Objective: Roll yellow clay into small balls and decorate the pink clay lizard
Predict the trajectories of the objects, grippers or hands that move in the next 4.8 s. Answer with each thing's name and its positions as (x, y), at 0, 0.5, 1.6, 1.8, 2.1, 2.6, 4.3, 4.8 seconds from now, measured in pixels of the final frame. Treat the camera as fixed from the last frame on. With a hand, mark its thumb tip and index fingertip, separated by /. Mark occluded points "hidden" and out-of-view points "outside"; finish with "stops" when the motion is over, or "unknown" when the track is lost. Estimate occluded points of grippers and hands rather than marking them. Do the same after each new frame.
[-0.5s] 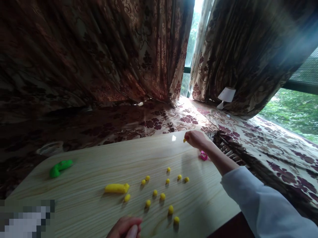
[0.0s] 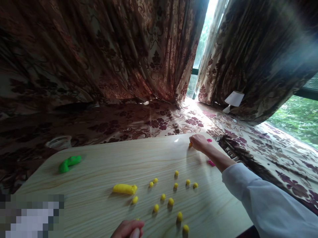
flattened yellow clay piece: (190, 145) (179, 150) (167, 203) (162, 207) (163, 203) (161, 203) (189, 144) (190, 144)
right hand: (190, 145)/(190, 140) (181, 151)/(179, 151) (174, 202)/(164, 197) (171, 210)/(160, 210) (173, 205)/(169, 202) (173, 207)/(168, 204) (190, 145)/(190, 141) (191, 146)/(191, 142)

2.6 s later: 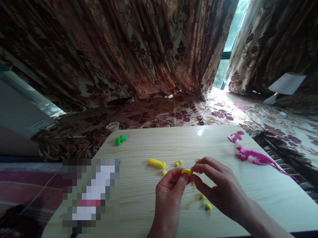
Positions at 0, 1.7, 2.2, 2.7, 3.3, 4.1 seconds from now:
flattened yellow clay piece: (187, 172) (215, 135) (215, 135) (215, 136) (192, 169) (190, 170)
right hand: (197, 177)/(193, 173) (215, 135)/(215, 131) (216, 136)/(216, 132) (218, 134)/(214, 131) (202, 171)/(196, 168) (204, 176)/(197, 168)

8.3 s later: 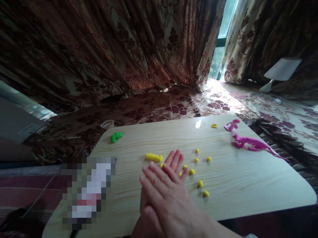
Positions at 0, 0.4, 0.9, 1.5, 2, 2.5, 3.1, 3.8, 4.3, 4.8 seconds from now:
small yellow clay piece: (183, 192) (175, 200) (176, 200) (174, 197) (172, 195) (171, 192) (162, 199) (158, 188) (168, 186) (168, 186)
right hand: (155, 204)/(147, 175) (177, 196)/(169, 182) (189, 211)/(174, 195) (182, 215)/(168, 196) (184, 213)/(168, 197) (189, 213)/(167, 195) (172, 187)/(168, 185) (162, 190)/(160, 191) (174, 189)/(168, 192) (172, 189)/(168, 189)

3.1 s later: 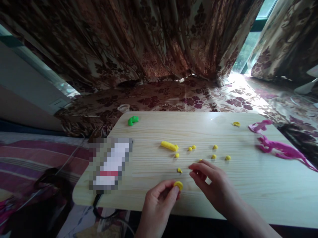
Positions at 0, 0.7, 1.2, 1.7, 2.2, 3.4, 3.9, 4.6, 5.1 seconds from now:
small yellow clay piece: (178, 185) (175, 175) (187, 175) (187, 175) (191, 175) (193, 179) (195, 179) (197, 176) (197, 177)
left hand: (181, 187)/(182, 183) (177, 175)/(176, 175) (186, 174)/(188, 171) (187, 174)/(188, 171) (188, 175)/(190, 171) (197, 184)/(197, 176) (194, 184)/(196, 175) (196, 179)/(197, 175) (201, 181)/(199, 175)
right hand: (192, 176)/(187, 174) (183, 178)/(182, 178) (195, 179)/(190, 181) (193, 179)/(190, 177) (199, 186)/(191, 179) (200, 182)/(195, 178) (203, 184)/(198, 172) (203, 183)/(200, 175) (205, 182)/(202, 178)

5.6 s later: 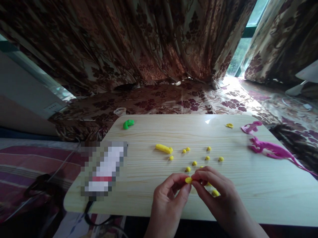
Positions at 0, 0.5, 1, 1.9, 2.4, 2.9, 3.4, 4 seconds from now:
left hand: (191, 184)/(191, 178) (189, 183)/(188, 178) (189, 184)/(188, 186) (191, 187)/(194, 185) (192, 184)/(191, 183) (190, 182)/(190, 181) (190, 184)/(191, 185) (190, 183)/(190, 180)
right hand: (196, 183)/(192, 181) (196, 187)/(192, 182) (194, 187)/(191, 184) (195, 184)/(190, 184) (197, 187)/(192, 185) (197, 186)/(195, 187) (195, 186)/(194, 184) (195, 185)/(190, 184)

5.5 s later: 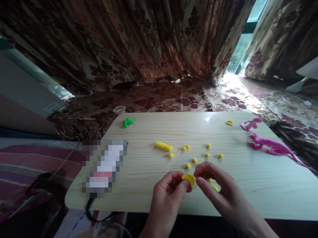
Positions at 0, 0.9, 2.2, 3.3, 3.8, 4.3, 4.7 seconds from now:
left hand: (190, 180)/(189, 178) (186, 183)/(188, 184) (188, 181)/(188, 183) (188, 183)/(185, 178) (188, 183)/(191, 182) (188, 185)/(194, 180) (190, 186)/(194, 183)
right hand: (199, 180)/(197, 178) (193, 183)/(192, 185) (196, 185)/(192, 185) (198, 187)/(193, 182) (198, 185)/(195, 186) (198, 185)/(192, 184) (199, 188)/(193, 187)

